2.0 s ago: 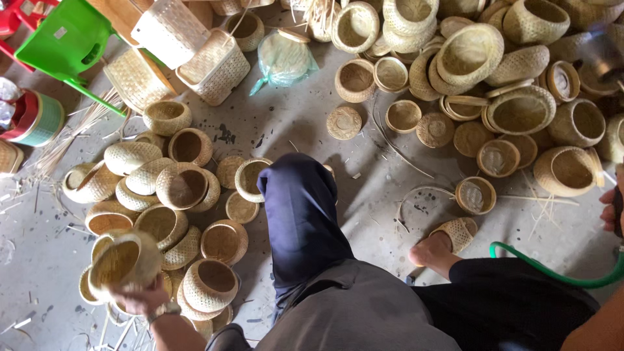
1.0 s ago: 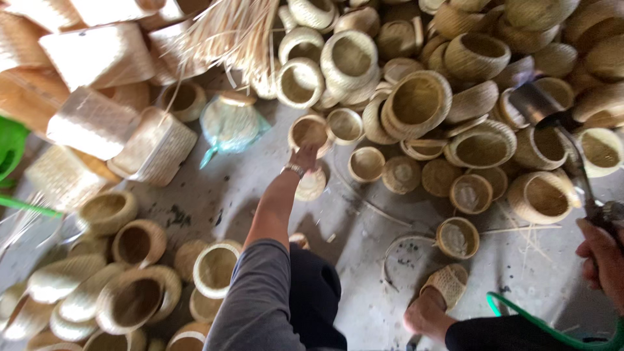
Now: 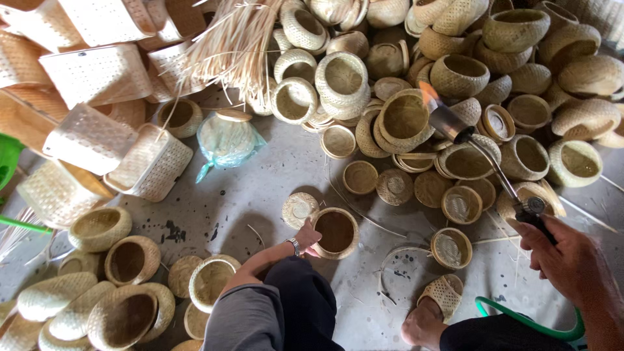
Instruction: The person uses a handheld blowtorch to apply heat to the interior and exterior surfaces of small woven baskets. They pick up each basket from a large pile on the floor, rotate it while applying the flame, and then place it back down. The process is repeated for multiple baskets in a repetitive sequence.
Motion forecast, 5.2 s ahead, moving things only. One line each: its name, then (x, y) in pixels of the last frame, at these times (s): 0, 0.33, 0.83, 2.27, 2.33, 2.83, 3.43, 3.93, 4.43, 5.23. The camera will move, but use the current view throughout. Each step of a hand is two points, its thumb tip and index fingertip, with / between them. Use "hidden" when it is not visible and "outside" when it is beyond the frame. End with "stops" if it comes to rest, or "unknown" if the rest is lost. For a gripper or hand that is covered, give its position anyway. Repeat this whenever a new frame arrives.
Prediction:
blowtorch with green hose: (489, 161) (486, 166) (437, 185) (434, 198) (453, 204) (516, 152) (428, 142) (425, 206) (448, 200) (448, 205)
tan round woven basket: (333, 233) (335, 185) (342, 151) (338, 154) (337, 149) (405, 186) (388, 233) (326, 155) (320, 149) (325, 156)
left hand: (322, 230)/(315, 223) (322, 188)/(318, 191) (320, 167)/(312, 139) (319, 177)/(302, 138) (317, 177)/(300, 136) (364, 216)/(353, 163) (343, 221)/(358, 178) (326, 180)/(297, 127) (317, 183)/(278, 121) (306, 181)/(282, 123)
right hand: (523, 228)/(522, 233) (515, 231)/(520, 244) (470, 258)/(473, 257) (472, 278)/(473, 290) (480, 277)/(479, 295) (452, 219)/(458, 219) (430, 226)/(452, 218) (474, 275)/(483, 286) (485, 274)/(491, 292) (485, 277)/(494, 299)

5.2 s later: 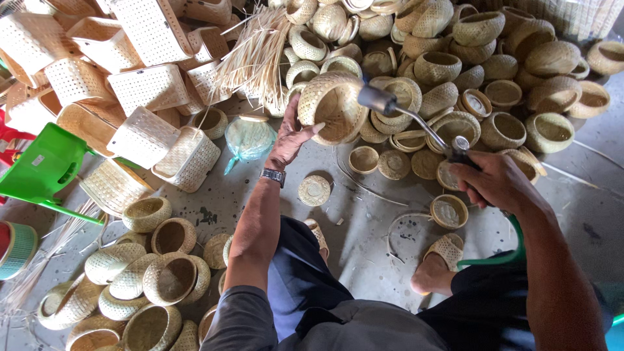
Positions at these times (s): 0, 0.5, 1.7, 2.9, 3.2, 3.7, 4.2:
blowtorch with green hose: (421, 122) (410, 118) (393, 145) (459, 95) (449, 94) (403, 129) (420, 129)
tan round woven basket: (332, 108) (331, 105) (343, 91) (408, 145) (383, 124) (329, 112) (321, 126)
left hand: (319, 129)/(299, 91) (328, 132)/(301, 89) (342, 132)/(311, 84) (392, 169)/(395, 134) (371, 157)/(378, 149) (319, 123)/(319, 110) (293, 112)/(298, 119)
right hand: (453, 167)/(463, 186) (441, 165)/(452, 180) (412, 169)/(425, 180) (435, 140)/(441, 145) (449, 139)/(450, 154) (446, 165)/(458, 183) (462, 160)/(482, 179)

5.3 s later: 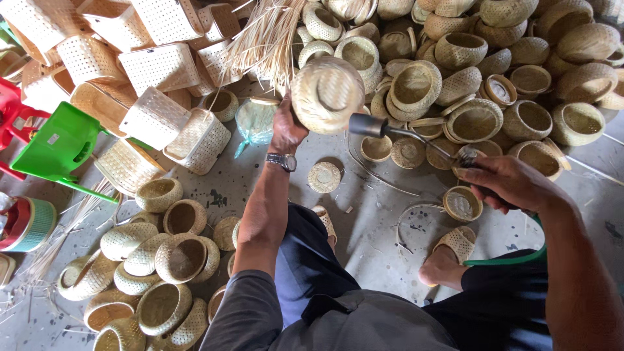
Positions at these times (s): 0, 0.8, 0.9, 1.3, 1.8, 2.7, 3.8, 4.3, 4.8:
blowtorch with green hose: (417, 138) (407, 134) (419, 128) (416, 122) (448, 117) (487, 103) (515, 106) (519, 102) (488, 111)
tan round woven basket: (328, 95) (335, 97) (332, 97) (333, 94) (345, 114) (159, 218) (151, 334) stops
greenish round woven basket: (416, 86) (416, 86) (416, 86) (416, 86) (416, 86) (416, 86) (416, 86) (416, 86) (408, 161)
left hand: (288, 91)/(306, 83) (306, 95)/(317, 87) (301, 97)/(312, 88) (297, 95)/(309, 87) (314, 97)/(326, 93) (192, 224)/(183, 210) (311, 171)/(305, 162) (402, 126)/(397, 105) (398, 195)/(400, 194)
right hand: (465, 168)/(479, 189) (449, 163)/(465, 182) (456, 163)/(469, 180) (459, 163)/(469, 182) (487, 151)/(497, 174) (511, 149)/(522, 169) (531, 158)/(538, 183) (530, 154)/(536, 173) (507, 152)/(519, 170)

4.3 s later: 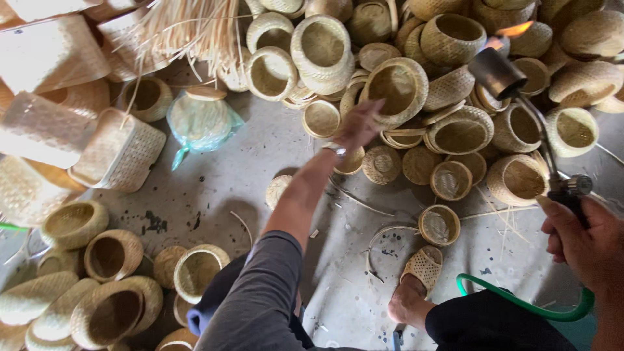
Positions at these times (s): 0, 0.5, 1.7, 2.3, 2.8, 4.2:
blowtorch with green hose: (539, 127) (500, 143) (475, 132) (458, 134) (406, 163) (411, 166)
greenish round woven basket: (395, 91) (388, 192) (468, 319) (326, 170) (309, 152) (266, 133)
left hand: (380, 128)/(375, 100) (374, 211)/(376, 209) (366, 230)/(372, 198) (284, 150)/(290, 128) (290, 147)/(275, 119) (226, 128)/(230, 107)
right hand: (546, 204)/(549, 225) (521, 208)/(531, 227) (466, 213)/(479, 204) (477, 209)/(473, 216) (440, 228)/(449, 238) (462, 231)/(467, 254)

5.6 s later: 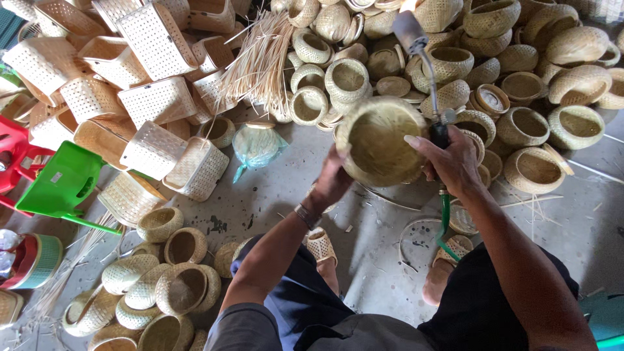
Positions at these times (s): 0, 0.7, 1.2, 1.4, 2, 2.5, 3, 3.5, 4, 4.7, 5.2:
blowtorch with green hose: (431, 78) (384, 123) (379, 131) (383, 128) (385, 131) (400, 128) (412, 99) (433, 90) (387, 131) (381, 142) (386, 143)
greenish round woven basket: (382, 141) (385, 201) (338, 121) (333, 115) (305, 99) (305, 114) (354, 142) (391, 148) (308, 111) (304, 116) (293, 113)
left hand: (344, 149)/(356, 133) (359, 180)/(374, 168) (322, 135)/(319, 122) (325, 135)/(314, 117) (311, 128)/(280, 106) (278, 122)/(283, 122) (319, 140)/(334, 133) (376, 190)/(372, 153) (283, 118)/(292, 123) (271, 115)/(281, 108) (259, 117)/(272, 106)
right hand: (413, 140)/(427, 146) (410, 175)/(420, 161) (419, 163)/(425, 181) (413, 165)/(423, 183) (422, 166)/(432, 186) (440, 164)/(448, 185) (418, 158)/(428, 168) (439, 130)/(426, 146) (429, 167)/(441, 188) (424, 175)/(437, 194) (425, 175)/(441, 196)

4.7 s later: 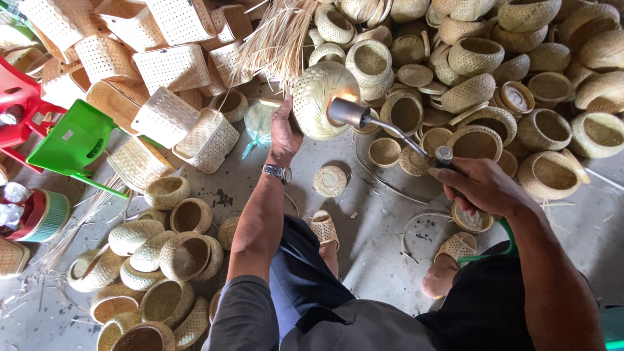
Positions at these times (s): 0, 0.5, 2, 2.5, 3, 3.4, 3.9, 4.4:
blowtorch with green hose: (400, 134) (405, 135) (418, 115) (414, 125) (436, 119) hidden hidden hidden
greenish round woven basket: (325, 99) (313, 96) (328, 113) (320, 97) (246, 131) (164, 293) outside outside
left hand: (288, 97)/(299, 91) (276, 98)/(290, 89) (294, 102)/(305, 97) (291, 100)/(301, 90) (247, 143)/(241, 129) (193, 288)/(186, 281) (195, 349)/(179, 341) (223, 237)/(193, 220)
right hand: (441, 171)/(452, 192) (442, 171)/(456, 193) (454, 158)/(466, 179) (448, 169)/(459, 190) (462, 159)/(473, 177) (439, 210)/(450, 217) (412, 274)/(417, 274) (418, 266)/(422, 265)

